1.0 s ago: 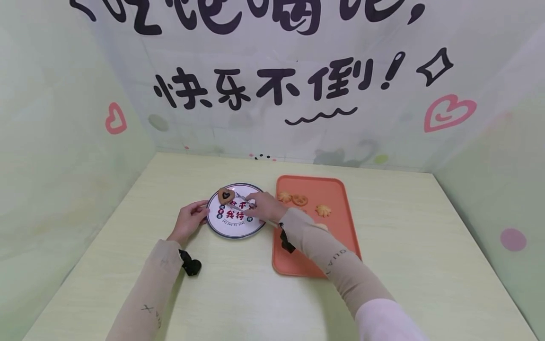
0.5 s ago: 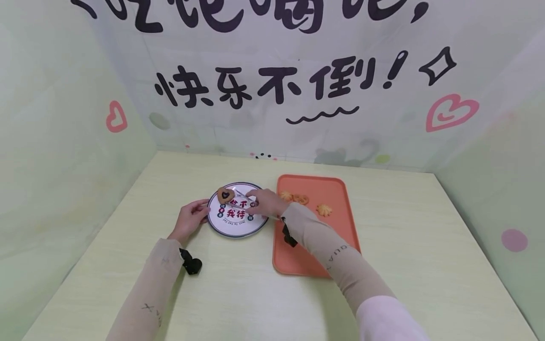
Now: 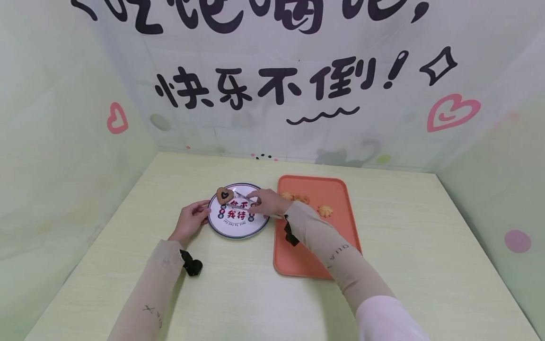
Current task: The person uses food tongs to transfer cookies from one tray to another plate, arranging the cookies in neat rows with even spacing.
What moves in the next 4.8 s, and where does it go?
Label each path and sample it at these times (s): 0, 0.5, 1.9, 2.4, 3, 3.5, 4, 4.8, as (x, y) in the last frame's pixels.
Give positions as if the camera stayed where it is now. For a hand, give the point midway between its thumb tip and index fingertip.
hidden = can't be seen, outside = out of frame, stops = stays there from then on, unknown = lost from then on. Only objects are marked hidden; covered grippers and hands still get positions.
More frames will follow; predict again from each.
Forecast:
metal food tongs: (245, 200) (239, 198) (244, 199) (248, 198) (247, 198) (266, 185) (291, 177) (320, 201)
right hand: (247, 205) (239, 200) (245, 204) (248, 200) (249, 200) (265, 189) (298, 182) (327, 204)

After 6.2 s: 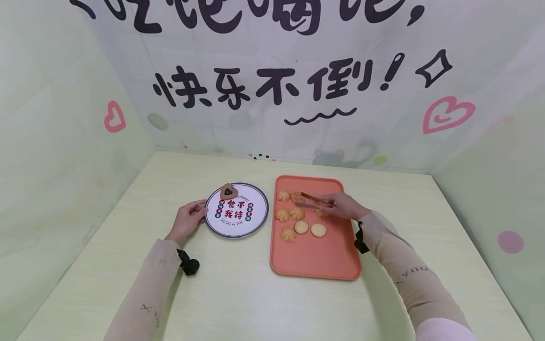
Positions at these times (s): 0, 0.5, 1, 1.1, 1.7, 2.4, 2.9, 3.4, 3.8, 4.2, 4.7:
metal food tongs: (313, 203) (312, 201) (313, 198) (314, 197) (303, 194) (265, 196) (258, 200) (258, 201) (257, 200) (259, 199) (275, 190)
round orange patterned cookie: (299, 199) (299, 197) (298, 195) (299, 194) (287, 189) (251, 192) (245, 198) stops
right hand: (318, 205) (315, 204) (318, 202) (319, 201) (307, 197) (271, 200) (262, 204) (262, 204) (260, 204) (263, 202) (279, 195)

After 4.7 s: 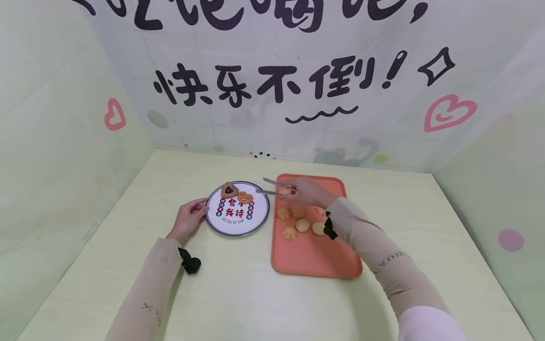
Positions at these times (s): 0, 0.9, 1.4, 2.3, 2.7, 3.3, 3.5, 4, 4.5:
metal food tongs: (277, 189) (334, 203) (340, 212) (338, 213) (338, 213) (338, 212) (338, 210) (336, 205) (326, 195)
golden flower-shaped cookie: (324, 209) (324, 209) (324, 209) (324, 208) (323, 208) (323, 207) (323, 206) (321, 200) (310, 191)
right hand: (280, 194) (338, 206) (345, 217) (344, 219) (345, 218) (345, 219) (345, 217) (344, 212) (333, 200)

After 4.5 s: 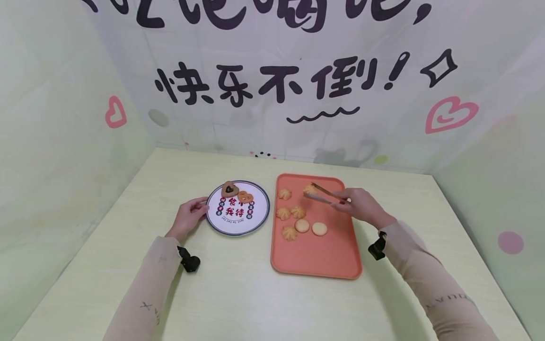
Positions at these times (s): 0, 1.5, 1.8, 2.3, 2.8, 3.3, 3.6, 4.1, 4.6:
metal food tongs: (326, 196) (270, 205) (270, 205) (270, 205) (270, 205) (272, 204) (278, 201) (298, 190) (314, 190)
golden flower-shaped cookie: (311, 191) (258, 204) stops
right hand: (333, 201) (275, 208) (275, 208) (275, 209) (276, 210) (278, 208) (285, 206) (304, 194) (320, 195)

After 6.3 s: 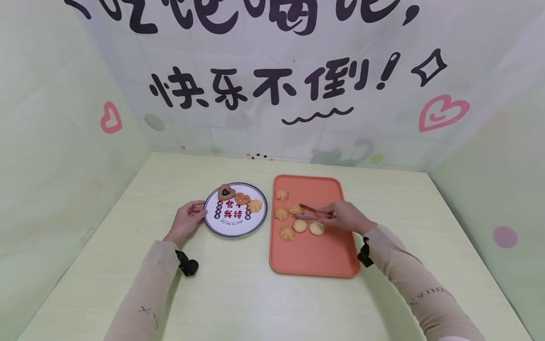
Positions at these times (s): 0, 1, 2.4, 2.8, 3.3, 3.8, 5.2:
metal food tongs: (313, 213) (320, 204) (265, 195) (243, 202) (233, 203) (231, 208) (229, 208)
golden flower-shaped cookie: (296, 211) (304, 202) (248, 192) (227, 201) (219, 202) (218, 206) (216, 207)
right hand: (319, 217) (327, 209) (271, 198) (250, 205) (239, 206) (237, 210) (235, 210)

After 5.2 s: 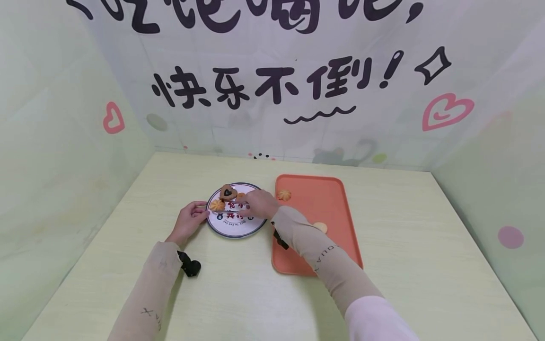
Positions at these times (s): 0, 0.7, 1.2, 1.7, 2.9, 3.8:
metal food tongs: (231, 207) (236, 207) (238, 206) (238, 207) (287, 186) (297, 197)
right hand: (236, 209) (240, 208) (242, 209) (242, 209) (291, 189) (302, 201)

